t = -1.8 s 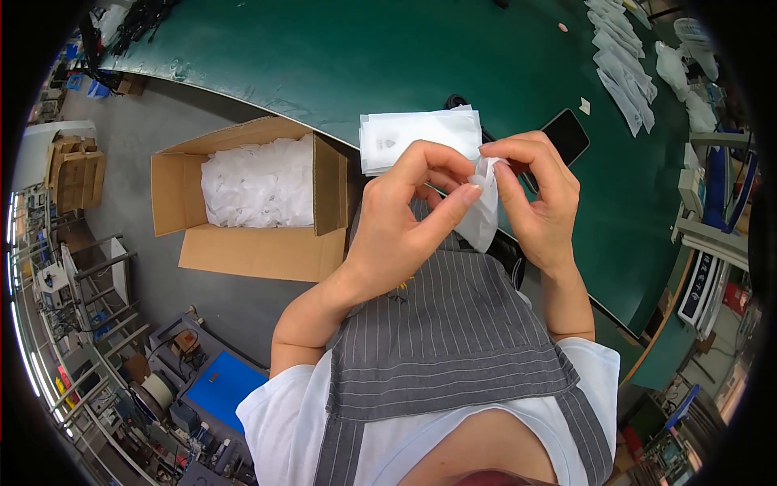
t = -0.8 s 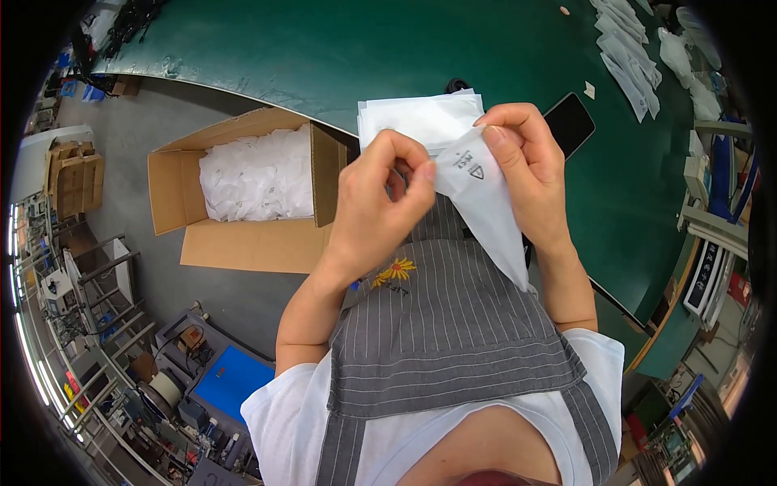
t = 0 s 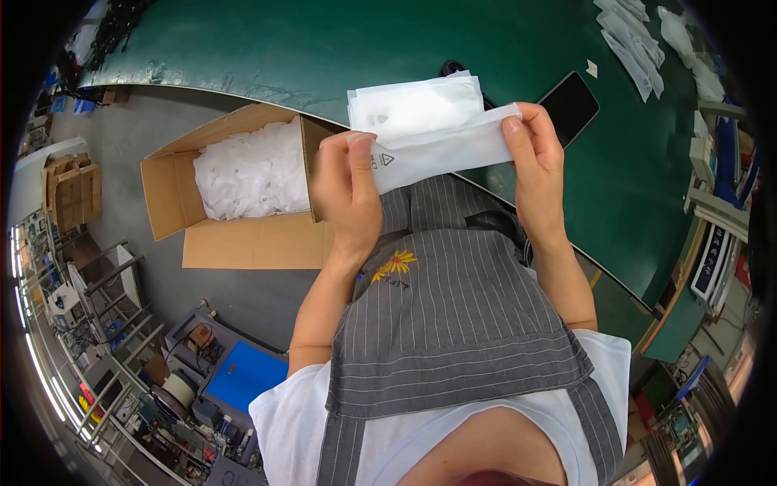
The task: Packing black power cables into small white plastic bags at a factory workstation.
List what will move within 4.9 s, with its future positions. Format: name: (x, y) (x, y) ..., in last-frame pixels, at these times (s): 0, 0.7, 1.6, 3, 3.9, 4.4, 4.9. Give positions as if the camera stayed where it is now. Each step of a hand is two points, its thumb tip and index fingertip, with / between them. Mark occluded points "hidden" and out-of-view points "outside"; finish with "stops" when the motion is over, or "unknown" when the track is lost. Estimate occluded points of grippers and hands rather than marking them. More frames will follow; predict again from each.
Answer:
coiled black power cable: (453, 68) (453, 68) (453, 68) (481, 104) (448, 87) stops
small white plastic bag: (439, 148) (420, 135) (414, 164) (405, 103) stops
small white plastic bag: hidden hidden hidden hidden (270, 139) (406, 151) (448, 189)
left hand: (360, 139)/(365, 142) (345, 132)/(354, 133) (341, 134)/(350, 135) (312, 138)/(313, 126) (271, 183)/(261, 180) (323, 144)/(312, 123) (429, 166)/(422, 148)
right hand: (511, 117)/(502, 119) (488, 107)/(480, 100) (470, 145)/(473, 124) (496, 107)/(493, 86) (404, 123)/(391, 103) (425, 168)/(431, 150) (462, 145)/(467, 115)

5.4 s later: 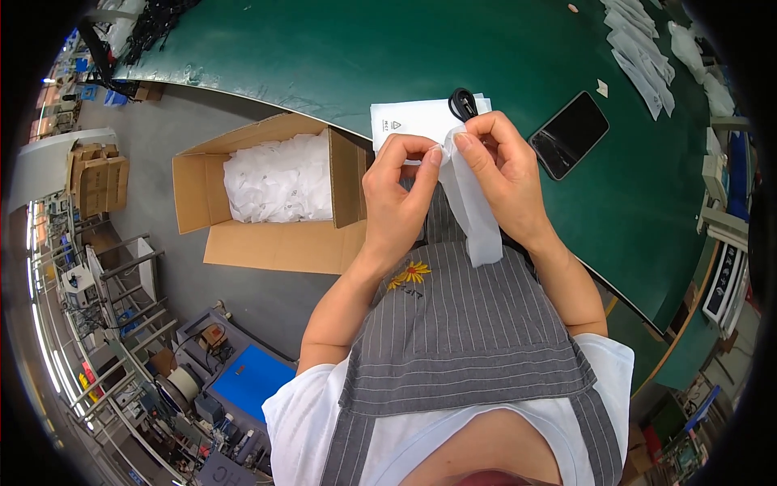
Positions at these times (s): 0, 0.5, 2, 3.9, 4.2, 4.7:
small white plastic bag: (469, 200) (468, 196) (418, 140) (380, 126) stops
small white plastic bag: hidden hidden hidden (285, 170) (419, 156) (439, 182)
left hand: (433, 152)/(432, 148) (441, 145)/(433, 137) (350, 141)/(364, 144) (248, 210)/(245, 210) (396, 229)/(389, 214) (404, 133)/(406, 127)
right hand: (462, 136)/(464, 138) (458, 134)/(462, 133) (520, 138)/(503, 138) (383, 167)/(363, 177) (430, 132)/(416, 131) (440, 151)/(437, 146)

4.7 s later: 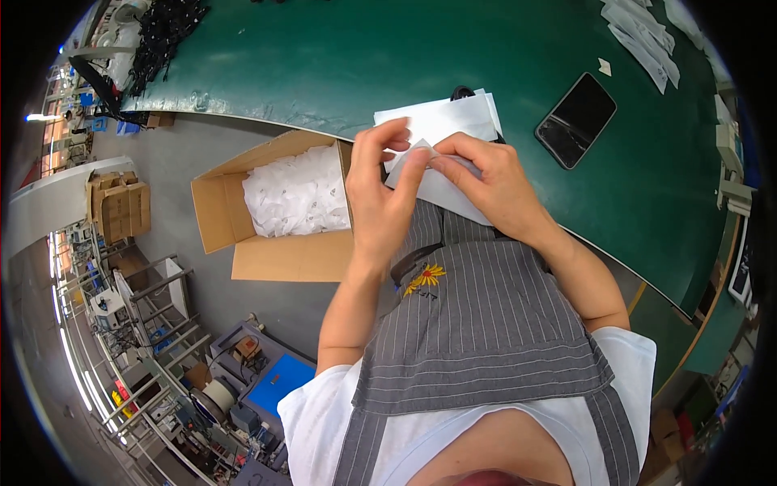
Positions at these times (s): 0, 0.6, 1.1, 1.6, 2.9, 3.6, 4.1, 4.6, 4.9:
coiled black power cable: (463, 94) (463, 94) (463, 94) (504, 149) (454, 113) stops
small white plastic bag: (443, 186) (430, 166) (439, 133) (440, 127) (424, 119) stops
small white plastic bag: hidden hidden hidden hidden (315, 158) (465, 174) (470, 173) (471, 202) (467, 186)
left hand: (404, 141)/(405, 135) (346, 145)/(361, 147) (392, 135)/(393, 123) (446, 142)/(439, 120) (299, 192)/(299, 181) (445, 145)/(449, 135) (441, 142)/(446, 134) (441, 139)/(434, 122) (449, 147)/(444, 145)
right hand: (441, 154)/(439, 149) (493, 156)/(500, 150) (479, 116)/(486, 110) (476, 88)/(480, 83) (437, 101)/(420, 73) (473, 162)/(473, 148) (475, 139)/(477, 139) (456, 141)/(467, 137) (450, 144)/(461, 140)

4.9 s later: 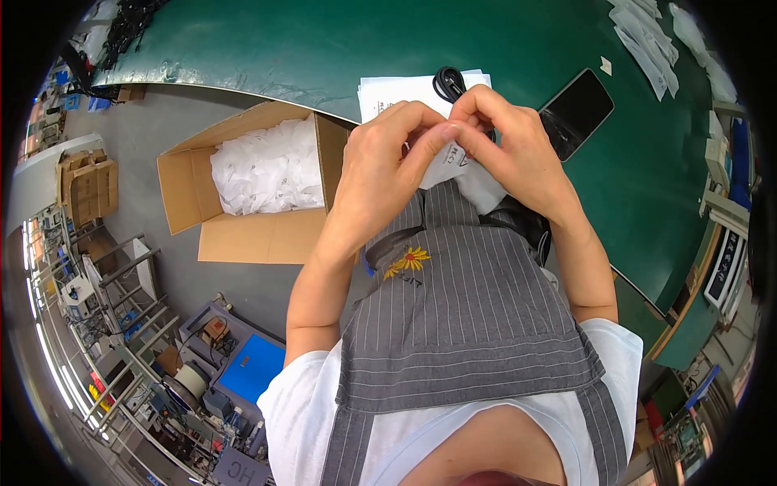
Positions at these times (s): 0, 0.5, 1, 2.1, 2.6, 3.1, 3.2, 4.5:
coiled black power cable: (450, 86) (450, 86) (450, 86) (450, 86) (450, 86) (492, 103) (544, 68) (444, 87)
small white plastic bag: (465, 174) (466, 168) (435, 146) (434, 150) (434, 108) (434, 118) (436, 115) (419, 98)
left hand: (449, 130)/(442, 127) (433, 128)/(430, 128) (341, 123)/(354, 115) (364, 119)/(364, 107) (408, 108)/(415, 93) (433, 125)/(418, 98) (434, 127)/(418, 100) (298, 179)/(284, 177)
right hand: (451, 127)/(462, 123) (458, 122)/(459, 123) (509, 132)/(504, 132) (502, 126)/(494, 130) (485, 98)/(485, 97) (509, 124)/(521, 96) (555, 91)/(563, 67) (374, 123)/(358, 129)

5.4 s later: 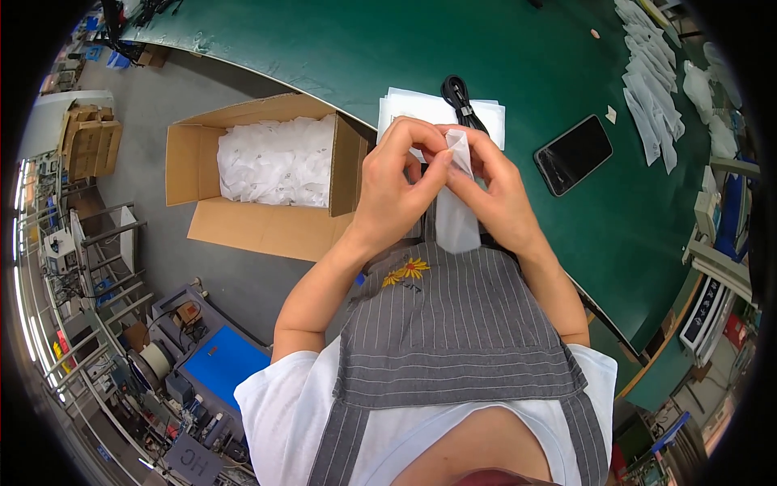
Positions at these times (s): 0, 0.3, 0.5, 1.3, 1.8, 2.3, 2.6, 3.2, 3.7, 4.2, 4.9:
coiled black power cable: (464, 107) (464, 107) (464, 107) (464, 107) (464, 107) (464, 107) (464, 107) (549, 101) (468, 122) (464, 113) (464, 113)
small white plastic bag: (456, 200) (460, 190) (458, 186) (445, 155) (439, 152) (450, 155) (426, 170) (449, 126) (430, 114) stops
left hand: (442, 153)/(436, 145) (425, 162)/(414, 150) (420, 153)/(411, 136) (427, 155)/(425, 152) (380, 112)/(389, 118) (374, 116)/(385, 121) (368, 119)/(378, 129) (411, 95)/(401, 102) (301, 122)/(302, 122) (289, 172)/(287, 172) (375, 128)/(371, 123)
right hand: (447, 161)/(444, 136) (459, 147)/(455, 140) (459, 146)/(461, 123) (455, 167)/(458, 149) (485, 173)/(488, 166) (507, 147)/(495, 151) (505, 122)/(507, 116) (545, 110)/(552, 101) (485, 132)/(491, 117) (523, 108)/(522, 91) (447, 190)/(453, 162)

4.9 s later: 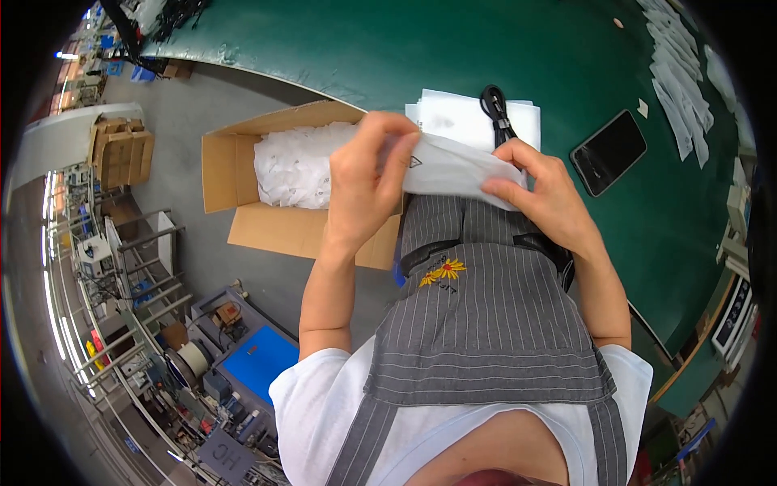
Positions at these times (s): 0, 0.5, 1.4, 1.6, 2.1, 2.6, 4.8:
coiled black power cable: (499, 120) (499, 120) (499, 120) (501, 115) (595, 91) (510, 124) (484, 112)
small white plastic bag: (455, 170) (562, 176) (488, 152) (460, 144) (467, 121) (392, 120) (392, 120)
left hand: (410, 137)/(406, 132) (468, 148)/(463, 149) (378, 126)/(388, 133) (360, 120)/(378, 128) (434, 104)/(428, 107) (346, 143)/(338, 138) (429, 133)/(419, 127)
right hand: (484, 197)/(490, 167) (506, 142)/(503, 148) (527, 151)/(525, 157) (514, 137)/(523, 121) (583, 105)/(591, 94) (526, 131)/(532, 108) (479, 159)/(476, 146)

